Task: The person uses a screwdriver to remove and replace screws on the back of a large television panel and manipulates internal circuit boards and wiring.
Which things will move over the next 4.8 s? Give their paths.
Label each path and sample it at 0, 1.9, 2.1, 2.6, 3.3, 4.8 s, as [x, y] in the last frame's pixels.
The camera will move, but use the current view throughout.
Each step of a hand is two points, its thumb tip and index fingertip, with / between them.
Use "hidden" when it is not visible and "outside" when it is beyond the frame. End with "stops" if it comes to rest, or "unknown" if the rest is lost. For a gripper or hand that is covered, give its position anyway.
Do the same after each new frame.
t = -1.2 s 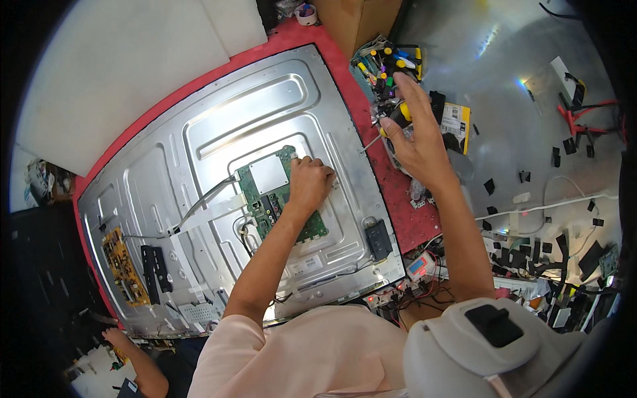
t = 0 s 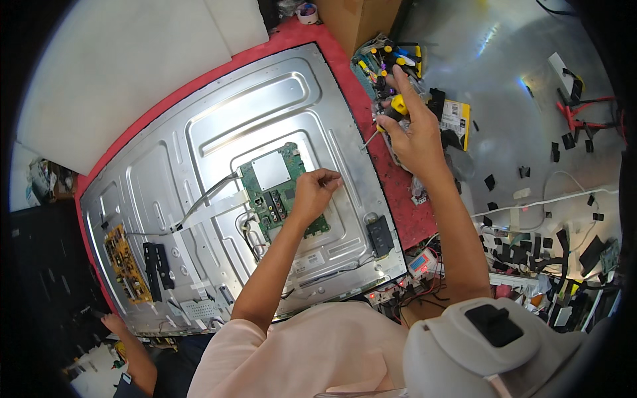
yellow and black screwdriver: [384, 123] [429, 209] [429, 218] [444, 237] [456, 252] [452, 254]
left hand: [338, 181]/[336, 178] [340, 204]/[344, 207] [347, 208]/[349, 211] [362, 217]/[364, 222] [388, 227]/[388, 230] [398, 217]/[399, 212]
right hand: [377, 119]/[393, 74] [456, 204]/[483, 179] [455, 217]/[479, 198] [469, 240]/[490, 224] [477, 256]/[492, 248] [473, 261]/[480, 258]

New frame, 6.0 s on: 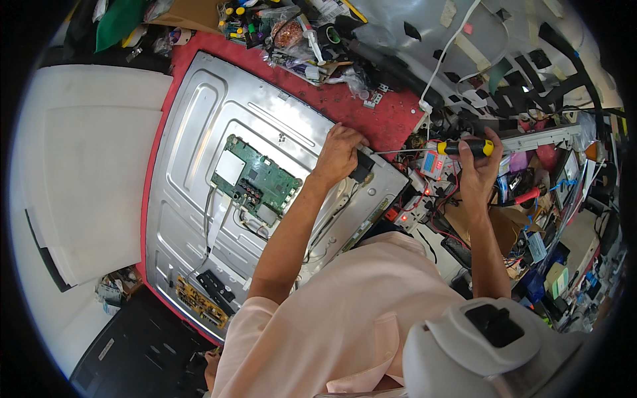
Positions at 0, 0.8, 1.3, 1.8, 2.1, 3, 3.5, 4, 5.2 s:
yellow and black screwdriver: [439, 148] [379, 146] [376, 144] [372, 142] [359, 151] [404, 137] [405, 141] [402, 135] [387, 136]
left hand: [348, 151]/[366, 145] [356, 148]/[366, 147] [355, 147]/[369, 142] [356, 144]/[370, 139] [357, 143]/[371, 139] [423, 140]/[409, 128] [426, 152]/[420, 130] [423, 145]/[412, 122] [415, 154]/[409, 139]
right hand: [464, 144]/[483, 128] [394, 153]/[380, 120] [386, 141]/[376, 94] [367, 150]/[352, 100] [363, 150]/[349, 98] [394, 141]/[383, 95] [387, 146]/[374, 102] [386, 141]/[375, 98] [378, 145]/[363, 100]

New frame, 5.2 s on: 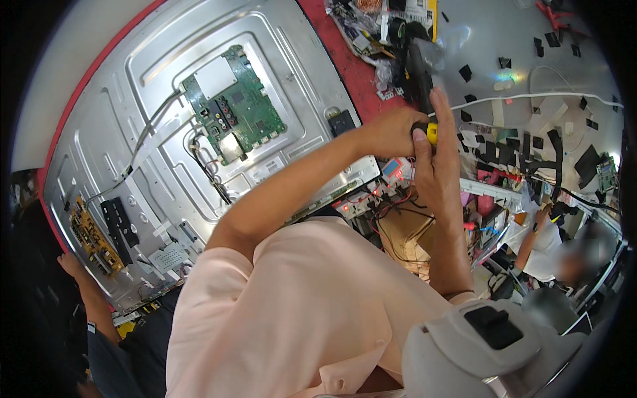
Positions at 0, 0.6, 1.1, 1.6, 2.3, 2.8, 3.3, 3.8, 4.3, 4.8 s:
yellow and black screwdriver: [420, 130] [397, 130] [396, 132] [399, 135] [403, 140] [400, 135] [398, 135] [404, 138] stops
left hand: [424, 155]/[420, 141] [386, 140]/[383, 134] [382, 138]/[379, 136] [308, 93]/[303, 79] [286, 85]/[284, 81] [280, 91]/[280, 93] [277, 106]/[276, 102] [277, 107]/[280, 112] [283, 112]/[286, 118] [304, 121]/[306, 127]
right hand: [424, 132]/[438, 97] [406, 133]/[433, 93] [409, 137]/[430, 100] [403, 135]/[427, 101] [405, 143]/[430, 112] [407, 144]/[431, 111] [399, 146]/[425, 115] [411, 142]/[430, 110] [410, 136]/[436, 110] [426, 139]/[451, 115]

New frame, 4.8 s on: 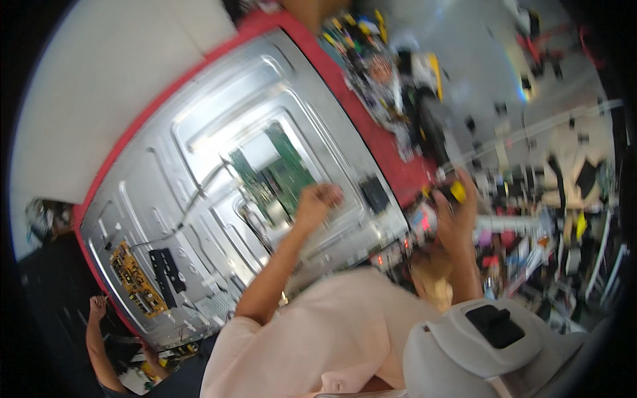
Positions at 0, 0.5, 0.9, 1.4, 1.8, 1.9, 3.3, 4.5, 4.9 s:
yellow and black screwdriver: [428, 193] [409, 146] [378, 115] [362, 75] [360, 63] [357, 48] outside outside outside
left hand: [341, 186]/[343, 191] [315, 152]/[321, 156] [302, 136]/[308, 141] [294, 115]/[299, 119] [297, 108]/[303, 115] [300, 98]/[304, 102] [300, 45]/[295, 38] [292, 46]/[292, 43] [290, 46]/[290, 43]
right hand: [444, 194]/[463, 170] [446, 139]/[467, 116] [411, 109]/[435, 81] [393, 57]/[410, 37] [385, 45]/[398, 23] [382, 29]/[394, 8] outside outside outside

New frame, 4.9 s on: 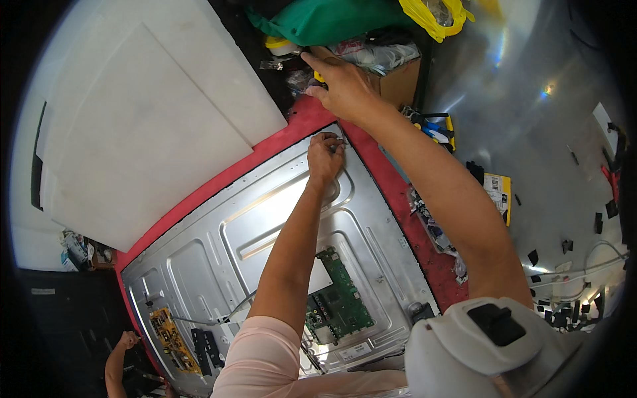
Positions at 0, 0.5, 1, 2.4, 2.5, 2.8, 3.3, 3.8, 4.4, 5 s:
yellow and black screwdriver: [320, 80] [317, 85] [307, 89] [310, 72] [311, 72] [310, 73] [324, 79] [337, 86] [345, 96] [347, 82]
left hand: [342, 146]/[342, 142] [341, 147]/[341, 143] [339, 147]/[340, 143] [341, 145]/[340, 140] [342, 144]/[341, 140] [343, 144]/[341, 139] [346, 141]/[341, 138] [350, 138]/[346, 135] [349, 139]/[345, 137] [357, 136]/[351, 133]
right hand: [312, 89]/[308, 54] [308, 93]/[303, 57] [308, 94]/[302, 61] [306, 85]/[298, 52] [306, 83]/[296, 51] [316, 82]/[299, 57] [325, 92]/[314, 53] [332, 86]/[319, 57] [339, 93]/[333, 56] [341, 97]/[332, 61]

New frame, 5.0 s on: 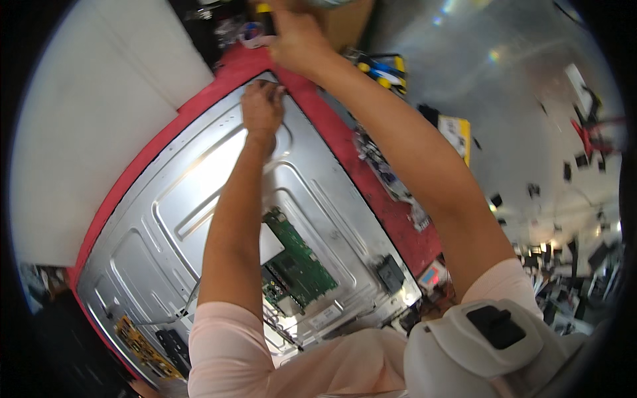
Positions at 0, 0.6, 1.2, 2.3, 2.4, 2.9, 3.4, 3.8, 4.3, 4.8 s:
yellow and black screwdriver: [269, 30] [323, 201] [245, 222] [232, 175] [234, 172] [237, 159] stops
small metal bracket: hidden [429, 226] [416, 224] [297, 153] [282, 143] [247, 78] [235, 90] stops
left hand: [281, 88]/[274, 86] [294, 161]/[299, 162] [250, 188]/[248, 183] [227, 193]/[221, 183] [229, 193]/[223, 184] [231, 110]/[215, 98] [233, 93]/[234, 92] stops
right hand: [262, 44]/[254, 6] [339, 229]/[352, 228] [408, 228]/[411, 222] [300, 155]/[295, 143] [285, 139]/[280, 129] [256, 75]/[254, 73] [251, 86]/[246, 83] stops

